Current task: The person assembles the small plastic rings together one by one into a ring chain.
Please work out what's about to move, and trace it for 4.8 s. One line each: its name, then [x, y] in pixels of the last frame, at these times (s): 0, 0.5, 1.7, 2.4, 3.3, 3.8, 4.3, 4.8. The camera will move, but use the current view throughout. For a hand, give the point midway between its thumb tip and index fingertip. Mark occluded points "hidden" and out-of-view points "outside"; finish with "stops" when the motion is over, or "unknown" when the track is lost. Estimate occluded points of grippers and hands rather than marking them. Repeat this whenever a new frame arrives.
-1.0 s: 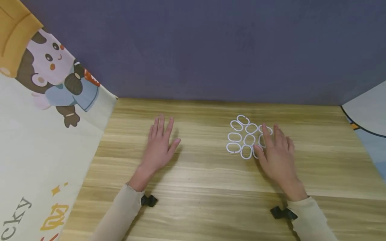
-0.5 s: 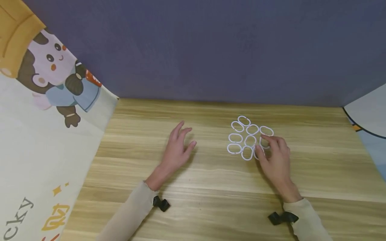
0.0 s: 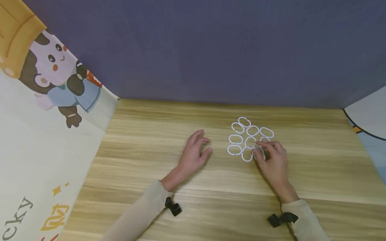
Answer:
white plastic oval ring: [235, 150] [235, 150] [238, 143] [235, 145] [232, 139] [235, 138] [238, 143] [240, 143]
white plastic oval ring: [247, 155] [247, 155] [250, 145] [249, 157] [241, 152] [241, 151] [242, 154] [244, 153]
left hand: [212, 147] [221, 148] [233, 140] [231, 142] [228, 134] [232, 135] [235, 140] [236, 141]
right hand: [258, 148] [256, 150] [255, 140] [254, 151] [248, 148] [247, 147] [249, 149] [250, 149]

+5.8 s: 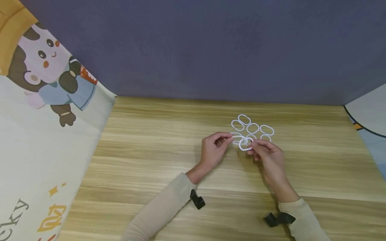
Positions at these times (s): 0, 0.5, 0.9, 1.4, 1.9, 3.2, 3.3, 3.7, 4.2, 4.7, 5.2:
white plastic oval ring: [239, 139] [237, 144] [238, 146] [242, 151] [242, 144] [223, 148] [219, 147] [211, 144] [205, 153] stops
white plastic oval ring: [246, 144] [247, 142] [249, 140] [246, 144] [246, 138] [225, 141] [222, 140] [213, 137] [207, 145] stops
left hand: [235, 139] [232, 145] [233, 149] [235, 152] [239, 140] [220, 144] [217, 143] [207, 139] [202, 148] stops
right hand: [254, 143] [255, 143] [258, 141] [257, 146] [257, 140] [250, 141] [251, 139] [252, 132] [250, 139] [247, 139] [245, 142]

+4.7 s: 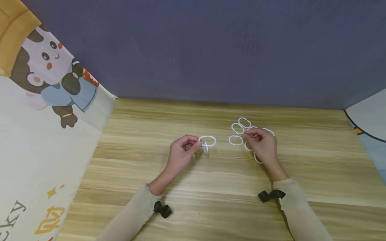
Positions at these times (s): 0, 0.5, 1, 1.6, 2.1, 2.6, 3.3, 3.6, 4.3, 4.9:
white plastic oval ring: [206, 148] [206, 149] [207, 147] [208, 151] [211, 150] [215, 144] [224, 125] [221, 126] [218, 139] [215, 151]
white plastic oval ring: [207, 141] [208, 143] [210, 140] [210, 145] [212, 143] [216, 138] [221, 122] [219, 123] [215, 149] [215, 148]
white plastic oval ring: [236, 140] [236, 140] [237, 136] [237, 148] [241, 141] [245, 128] [258, 83] [257, 88] [216, 144] [218, 138]
left hand: [202, 143] [202, 145] [204, 143] [205, 148] [207, 146] [211, 142] [220, 128] [219, 131] [213, 158] [214, 157]
right hand: [248, 135] [246, 139] [243, 136] [246, 142] [249, 139] [249, 131] [252, 111] [251, 115] [234, 147] [231, 145]

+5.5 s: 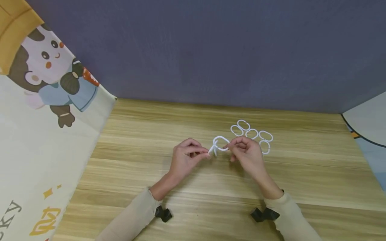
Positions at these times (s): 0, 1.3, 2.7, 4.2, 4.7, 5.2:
white plastic oval ring: [215, 152] [217, 158] [212, 163] [210, 157] [204, 158] [204, 158]
white plastic oval ring: [213, 147] [214, 152] [214, 155] [209, 151] [205, 154] [206, 153]
white plastic oval ring: [221, 143] [223, 154] [219, 155] [214, 146] [210, 150] [211, 150]
left hand: [210, 155] [205, 158] [212, 155] [207, 147] [203, 151] [204, 150]
right hand: [232, 147] [234, 149] [231, 151] [263, 140] [257, 154] [258, 159]

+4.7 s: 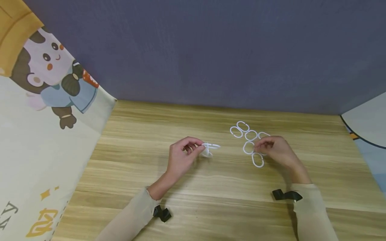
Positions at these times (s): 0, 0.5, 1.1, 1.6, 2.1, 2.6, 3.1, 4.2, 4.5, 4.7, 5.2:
white plastic oval ring: [206, 154] [206, 153] [204, 154] [204, 154] [203, 159] [206, 156] [208, 159] [204, 158] [204, 159] [204, 158] [212, 159]
white plastic oval ring: [207, 149] [207, 149] [206, 150] [206, 148] [203, 154] [206, 153] [209, 156] [209, 155] [207, 154] [207, 153] [218, 154]
white plastic oval ring: [258, 159] [257, 160] [253, 150] [249, 140] [242, 140] [231, 140] [223, 145] [222, 148] [224, 152] stops
left hand: [205, 147] [205, 146] [204, 146] [204, 146] [202, 153] [205, 154] [207, 156] [206, 155] [205, 153] [204, 152] [208, 148]
right hand: [257, 148] [259, 154] [258, 144] [255, 136] [252, 144] [240, 148] [232, 152] [230, 153] [233, 149] stops

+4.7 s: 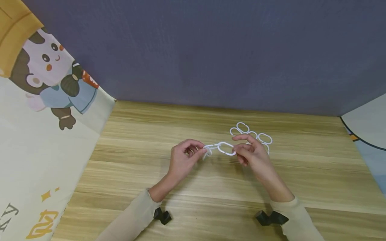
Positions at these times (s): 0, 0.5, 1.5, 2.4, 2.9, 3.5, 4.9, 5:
white plastic oval ring: [206, 155] [214, 156] [212, 163] [201, 155] [198, 148] stops
white plastic oval ring: [209, 151] [220, 152] hidden [201, 150] [197, 142] [196, 143] stops
white plastic oval ring: [211, 146] [215, 146] [215, 156] [203, 146] [194, 136] stops
white plastic oval ring: [227, 149] [227, 149] [221, 157] [206, 142] [197, 131] stops
left hand: [206, 150] [209, 145] [214, 158] [200, 143] [191, 134] stops
right hand: [235, 145] [236, 144] [231, 154] [233, 148] [243, 142] [249, 137] [246, 133] [246, 133]

